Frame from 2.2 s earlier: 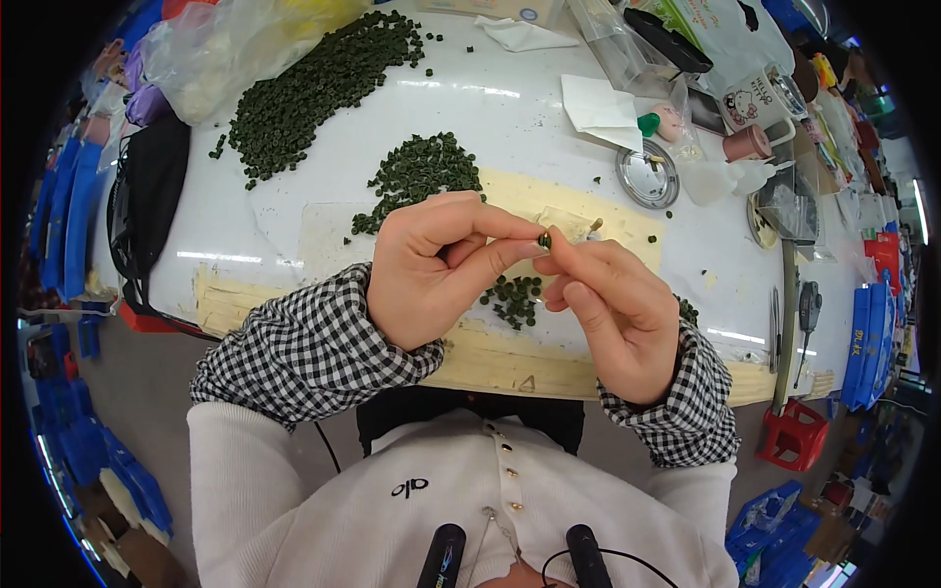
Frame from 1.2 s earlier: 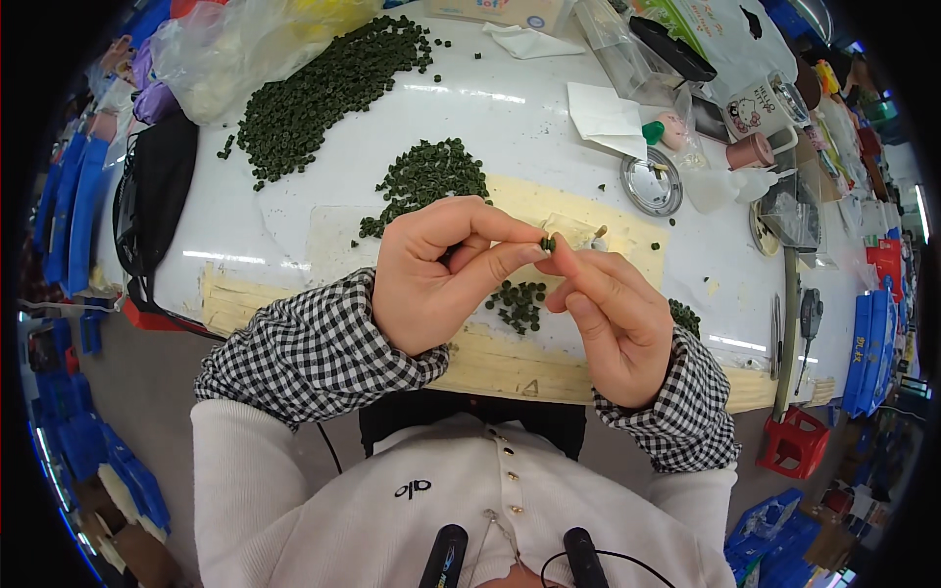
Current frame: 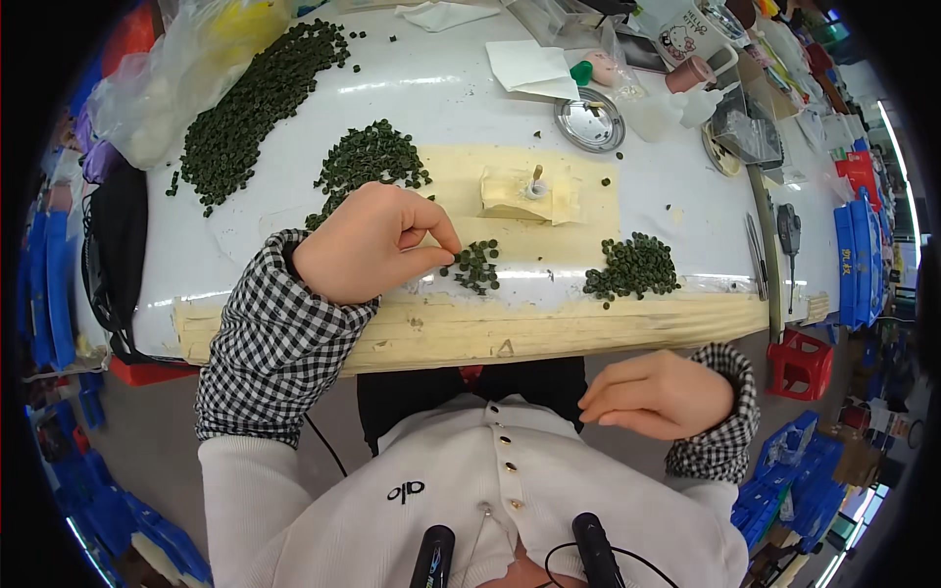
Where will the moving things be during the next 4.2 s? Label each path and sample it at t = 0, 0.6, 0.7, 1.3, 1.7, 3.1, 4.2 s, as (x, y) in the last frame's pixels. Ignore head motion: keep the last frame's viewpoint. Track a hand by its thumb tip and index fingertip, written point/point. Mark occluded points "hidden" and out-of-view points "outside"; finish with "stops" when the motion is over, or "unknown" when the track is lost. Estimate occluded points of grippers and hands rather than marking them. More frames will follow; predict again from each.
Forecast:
left hand: (444, 261)/(446, 249) (460, 259)/(444, 255) (463, 259)/(446, 255) (467, 268)/(449, 266) (472, 270)/(452, 267) (479, 252)/(498, 264) (492, 203)/(524, 195)
right hand: (604, 416)/(593, 411) (563, 234)/(564, 237) (565, 215)/(567, 217) (573, 149)/(576, 152) (581, 167)/(583, 169) (623, 250)/(626, 243) (609, 217)/(583, 193)

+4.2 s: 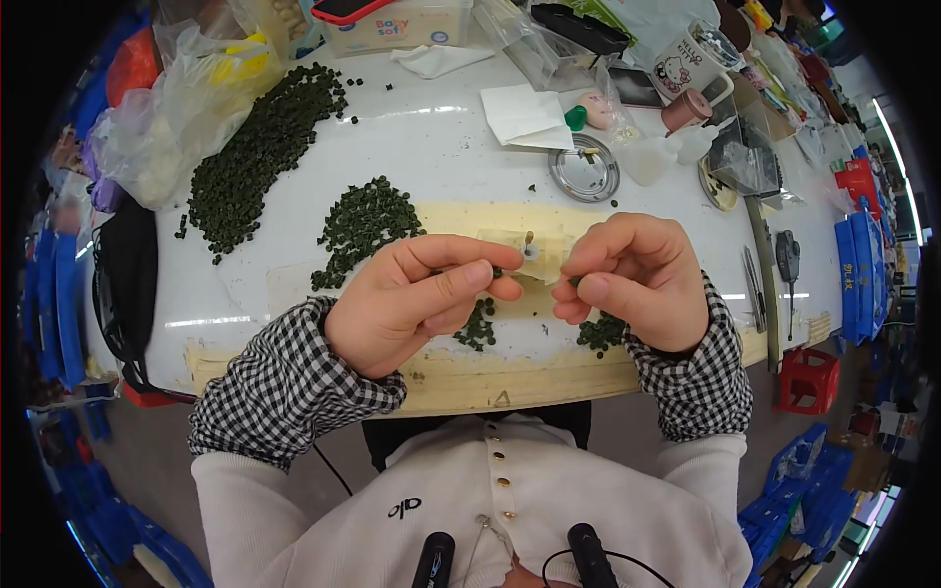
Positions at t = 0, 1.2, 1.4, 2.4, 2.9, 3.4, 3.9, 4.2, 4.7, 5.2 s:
small dark green plastic part: (496, 272) (500, 289) (500, 280) (496, 282) (491, 280) (500, 287) (502, 290) (503, 294) (508, 298) (492, 265)
tiny dark green round cap: (575, 281) (506, 292) (540, 274) hidden hidden (541, 289) (528, 292) (513, 300) (512, 300) (496, 264)
left hand: (480, 269)/(511, 257) (490, 296)/(506, 275) (484, 285)/(501, 270) (476, 275)/(497, 279) (470, 273)/(491, 272) (479, 294)/(490, 278) (487, 296)/(495, 286) (484, 303)/(498, 295) (488, 304)/(501, 295) (471, 286)/(480, 259)
right hand: (589, 282)/(564, 260) (526, 297)/(528, 284) (544, 288)/(539, 261) (527, 312)/(510, 295) (538, 309)/(533, 279) (552, 301)/(536, 275) (531, 309)/(517, 278) (525, 315)/(505, 283) (525, 314)/(519, 290) (520, 310)/(494, 265)

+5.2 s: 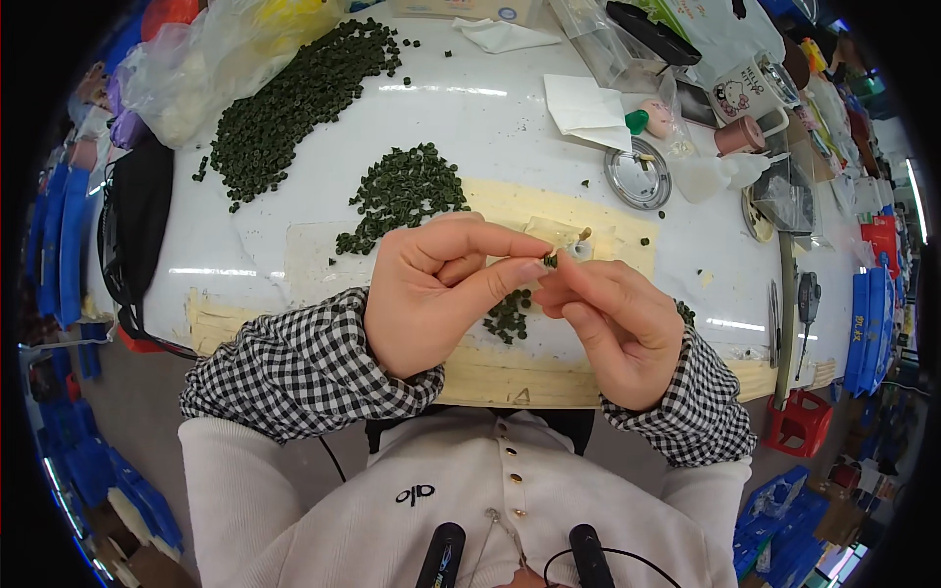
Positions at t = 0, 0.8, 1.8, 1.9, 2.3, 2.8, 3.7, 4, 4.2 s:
small dark green plastic part: (548, 260) (545, 256) (547, 259) (547, 259) (553, 275) (555, 285) (546, 252) (542, 256) (542, 259)
tiny dark green round cap: (553, 260) (550, 255) (551, 259) (551, 260) (558, 275) (559, 285) (550, 252) stops
thin glue applicator needle: (584, 235) (584, 235) (584, 235) (588, 241) (612, 268) (593, 272) (588, 234) stops
left hand: (523, 279)/(537, 252) (517, 268)/(536, 244) (514, 272)/(534, 251) (515, 273)/(534, 252) (521, 287)/(541, 267) (523, 293)/(542, 277) (517, 266)/(536, 241) stops
right hand: (568, 311)/(554, 262) (574, 304)/(547, 254) (595, 245)/(604, 213) (587, 244)/(597, 219) (641, 257)/(643, 241) (616, 266)/(606, 251) (591, 294)/(563, 244) (577, 304)/(548, 252) (569, 313)/(546, 255)

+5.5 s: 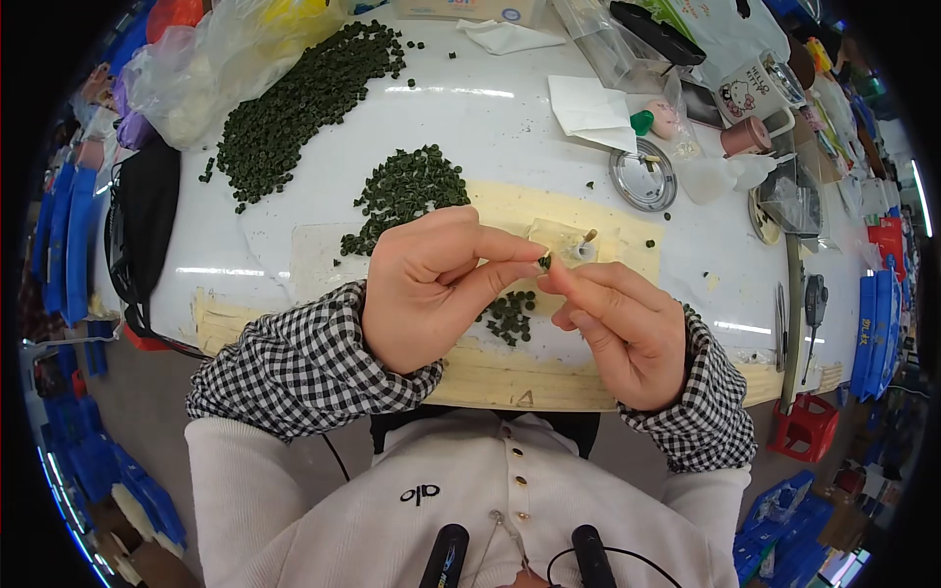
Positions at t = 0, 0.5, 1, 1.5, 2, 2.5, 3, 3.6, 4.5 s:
small dark green plastic part: (544, 262) (544, 267) (518, 307) hidden hidden hidden hidden hidden hidden
tiny dark green round cap: hidden hidden hidden hidden hidden (617, 311) (573, 273) (557, 262) (544, 260)
left hand: (512, 272)/(531, 252) (515, 275)/(533, 257) (502, 309)/(505, 295) (507, 287)/(523, 284) (478, 190)/(509, 205) (483, 198)/(524, 198) (491, 231)/(520, 223) (501, 248)/(538, 232) (507, 259)/(524, 255)
right hand: (576, 315)/(553, 262) (578, 314)/(554, 270) (648, 300)/(648, 288) (630, 323)/(635, 314) (631, 323)/(635, 316) (631, 317)/(624, 302) (586, 282)/(572, 255) (577, 275)/(565, 256) (561, 275)/(555, 254)

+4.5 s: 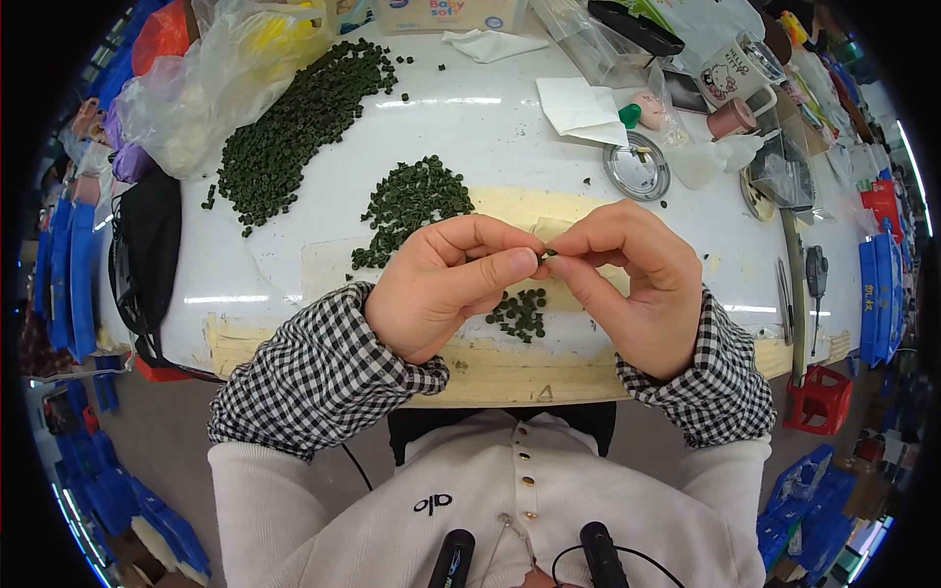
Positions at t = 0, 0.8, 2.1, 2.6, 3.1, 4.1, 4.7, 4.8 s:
small dark green plastic part: (541, 257) (526, 239) (529, 241) (528, 247) (532, 239) (549, 263) (553, 275) (552, 274)
tiny dark green round cap: (550, 253) (530, 239) (535, 238) (532, 245) (537, 238) (553, 262) (558, 275) (558, 274)
thin glue applicator needle: hidden hidden hidden hidden hidden (635, 240) (587, 275) (586, 275)
left hand: (514, 255)/(530, 250) (500, 234)/(528, 234) (502, 260)/(514, 226) (505, 263)/(517, 235) (509, 260)/(517, 229) (527, 281)/(537, 251) (530, 291)/(542, 264) (530, 291)/(542, 264)
right hand: (567, 266)/(559, 246) (556, 281)/(536, 248) (563, 281)/(538, 245) (558, 287)/(534, 250) (567, 281)/(540, 243) (666, 232)/(665, 219) (598, 279)/(604, 254) (597, 280)/(603, 256)

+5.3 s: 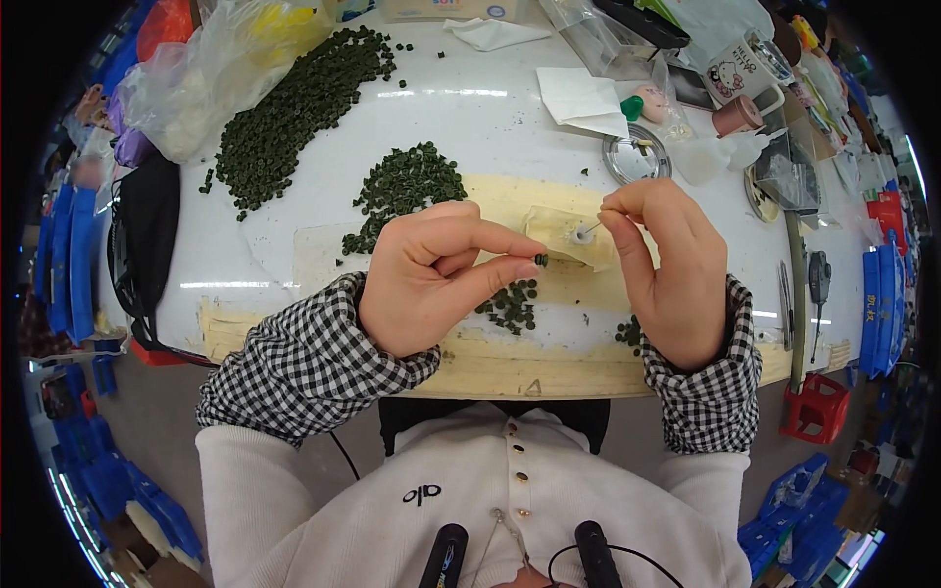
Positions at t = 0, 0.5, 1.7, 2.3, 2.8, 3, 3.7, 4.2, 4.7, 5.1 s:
small dark green plastic part: (540, 260) (525, 236) (526, 241) (525, 234) (527, 238) (524, 288) hidden hidden hidden hidden
tiny dark green round cap: (545, 260) (532, 234) (531, 239) (530, 232) (531, 238) (529, 289) hidden hidden hidden hidden
left hand: (514, 277)/(527, 250) (502, 254)/(516, 222) (499, 255)/(521, 226) (497, 252)/(514, 222) (502, 262)/(514, 235) (512, 300)/(516, 279) (473, 200)/(496, 191) (490, 208)/(516, 222) (500, 225)/(533, 225) (491, 214)/(526, 215)
right hand: (616, 216)/(622, 210) (573, 280)/(551, 234) (559, 293)/(530, 242) (562, 286)/(532, 231) (594, 265)/(575, 220) (656, 255)/(649, 240) (655, 280)/(658, 273) (664, 290)/(663, 273) (661, 285)/(665, 276) (595, 269)/(591, 248)

